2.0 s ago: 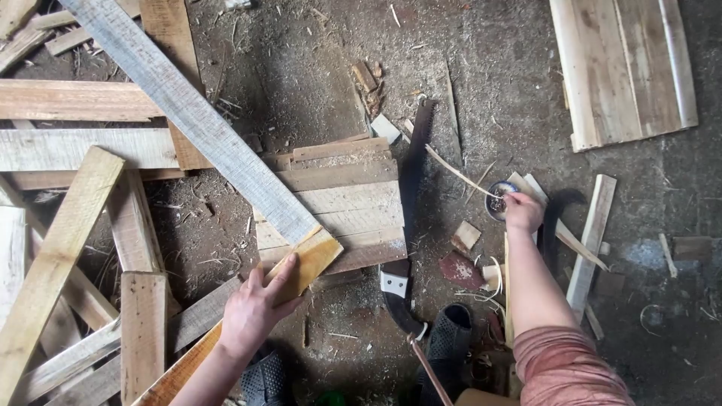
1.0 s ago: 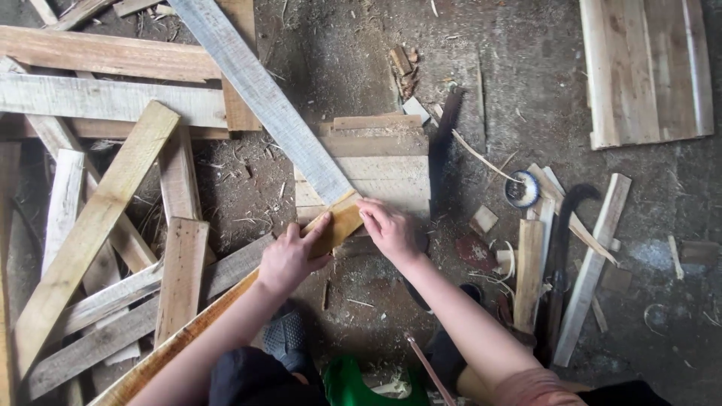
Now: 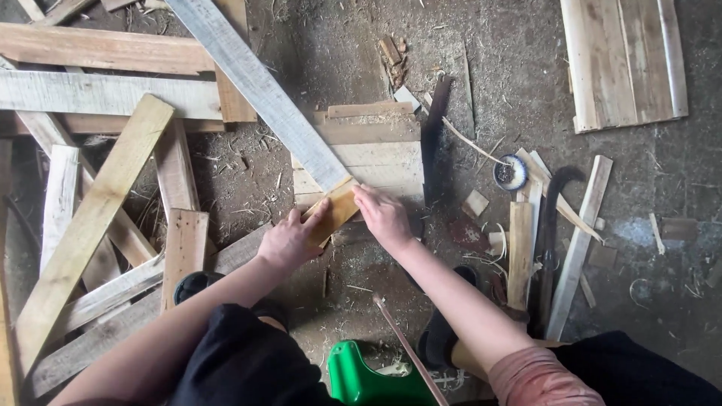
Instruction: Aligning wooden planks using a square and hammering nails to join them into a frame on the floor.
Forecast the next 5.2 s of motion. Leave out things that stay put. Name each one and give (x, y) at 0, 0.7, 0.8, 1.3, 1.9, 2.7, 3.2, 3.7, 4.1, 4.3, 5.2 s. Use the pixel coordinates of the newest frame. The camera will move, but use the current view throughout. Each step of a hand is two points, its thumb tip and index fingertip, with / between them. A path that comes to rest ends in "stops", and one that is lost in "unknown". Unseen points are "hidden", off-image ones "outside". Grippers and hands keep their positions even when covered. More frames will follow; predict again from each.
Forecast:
claw hammer with wooden handle: hidden hidden hidden hidden hidden hidden hidden (500, 320) (520, 279) (464, 232) (398, 216)
left hand: (321, 250)/(326, 197) (352, 206)/(352, 197) (354, 203)/(352, 200) (354, 197)/(353, 201) (356, 197)/(353, 203) (355, 197)/(353, 203) (354, 198)/(352, 203) (358, 196)/(352, 201) (355, 201)/(352, 205) stops
right hand: (358, 200)/(354, 189) (353, 195)/(351, 188) (355, 194)/(353, 187) (403, 189)/(408, 175) (531, 272)/(546, 278) (499, 268)/(529, 268) (423, 199)/(422, 193) (486, 330)/(493, 329) (500, 246)/(523, 225) (440, 210)/(438, 223) (378, 214)/(376, 201)

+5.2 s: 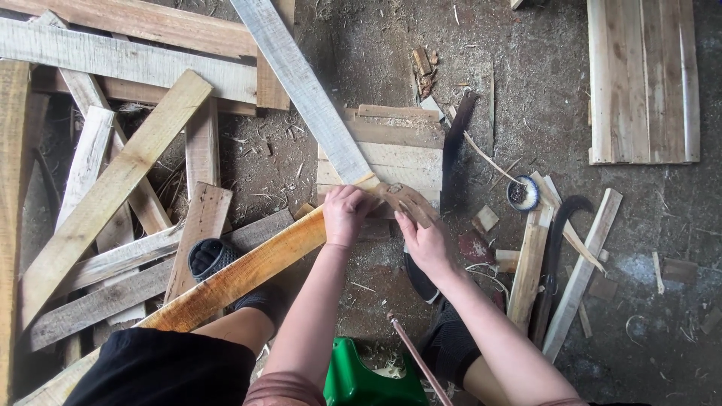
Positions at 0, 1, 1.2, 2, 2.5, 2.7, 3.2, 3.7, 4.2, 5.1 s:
claw hammer with wooden handle: (415, 214) (406, 214) (417, 215) (421, 206) (412, 211) (410, 210) (418, 206) (410, 201) stops
right hand: (397, 210)/(395, 198) (389, 216)/(391, 199) (397, 213)/(397, 199) (399, 198)/(400, 199) (385, 206)/(379, 194) (387, 208)/(388, 199) (395, 210)/(400, 195) stops

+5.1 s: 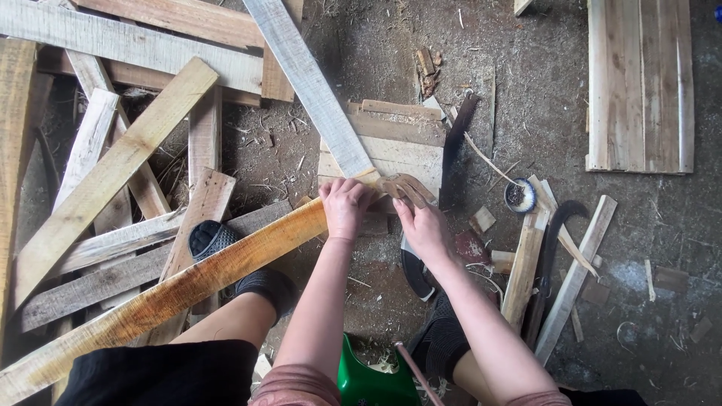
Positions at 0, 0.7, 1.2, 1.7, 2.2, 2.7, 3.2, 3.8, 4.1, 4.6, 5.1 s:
claw hammer with wooden handle: (413, 196) (404, 197) (408, 197) (403, 200) (408, 200) (415, 194) (439, 188) (408, 207) (413, 203) (414, 206) (400, 211)
left hand: (371, 193)/(369, 196) (370, 192)/(368, 196) (373, 194)/(372, 194) (372, 195)/(370, 196) (375, 197)/(370, 198) (376, 198)/(371, 200) (375, 197)/(370, 199) (371, 197)/(369, 199) (371, 195)/(369, 198) (370, 194)/(368, 197) (373, 209)/(362, 181)
right hand: (393, 203)/(397, 193) (386, 202)/(390, 196) (383, 190)/(381, 185) (388, 199)/(390, 198) (390, 194)/(390, 191) (405, 196)/(407, 204) (421, 192)/(427, 206) (401, 218)/(405, 224) (408, 215)/(409, 228) (408, 217)/(410, 226) (396, 224)/(402, 214)

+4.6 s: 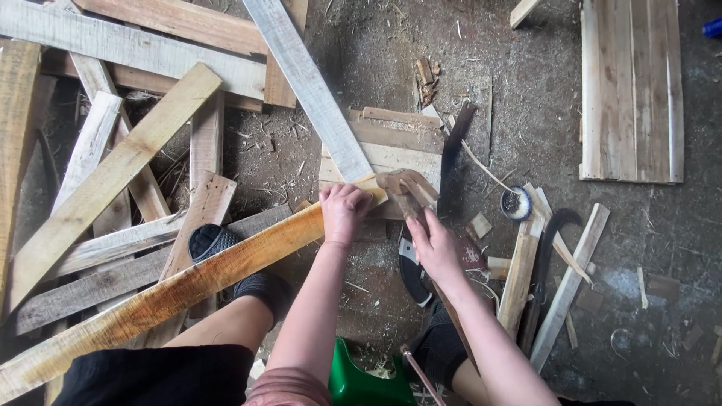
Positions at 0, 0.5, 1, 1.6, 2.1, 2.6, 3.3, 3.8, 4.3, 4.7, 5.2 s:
claw hammer with wooden handle: (413, 208) (399, 212) (398, 211) (402, 211) (405, 210) (411, 210) (412, 152) (420, 177) stops
left hand: (369, 197)/(367, 200) (371, 211)/(361, 184) (370, 212)/(360, 181) (370, 213)/(361, 181) (371, 213)/(360, 180) (371, 212)/(360, 180) (371, 211)/(360, 179) (372, 211)/(361, 179) (372, 212)/(364, 179) (374, 212)/(367, 186) (372, 210)/(367, 187)
right hand: (407, 219)/(408, 227) (394, 226)/(400, 216) (399, 224)/(400, 218) (396, 223)/(399, 217) (398, 223)/(401, 222) (403, 224)/(405, 222) (411, 170)/(422, 152) (367, 185)/(375, 187) (379, 187)/(379, 182) stops

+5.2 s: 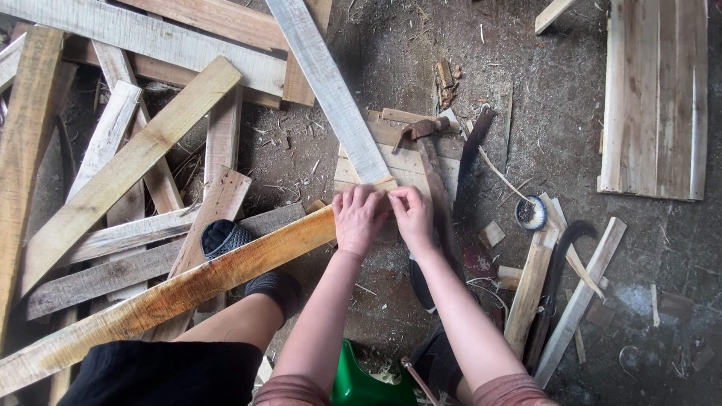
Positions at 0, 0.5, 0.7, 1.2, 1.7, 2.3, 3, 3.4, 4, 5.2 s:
claw hammer with wooden handle: (437, 186) (437, 186) (437, 186) (437, 174) (434, 234) (428, 230) (440, 234) (426, 235) (426, 232) (430, 228)
left hand: (385, 217)/(381, 194) (385, 206)/(384, 200) stops
right hand: (391, 194)/(391, 194) (388, 199)/(388, 200) (387, 201)/(386, 200) (428, 189)/(443, 175) (423, 244)/(430, 244) (414, 239)/(423, 232) (427, 242)/(435, 235) (418, 247)/(424, 233) (416, 243)/(425, 231) (419, 239)/(425, 231)

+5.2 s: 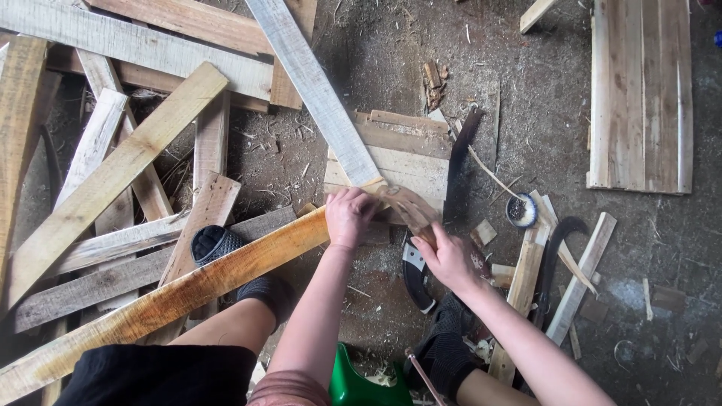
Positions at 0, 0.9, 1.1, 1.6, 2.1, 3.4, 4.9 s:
left hand: (377, 204)/(374, 206) (376, 204)/(373, 206) (376, 204)/(373, 205) (380, 214)/(373, 184) stops
right hand: (412, 241)/(418, 232) (417, 242)/(423, 227) (418, 237)/(423, 229) (415, 240)/(425, 235) (413, 239)/(423, 236) (407, 247)/(418, 234) (423, 235)/(435, 226)

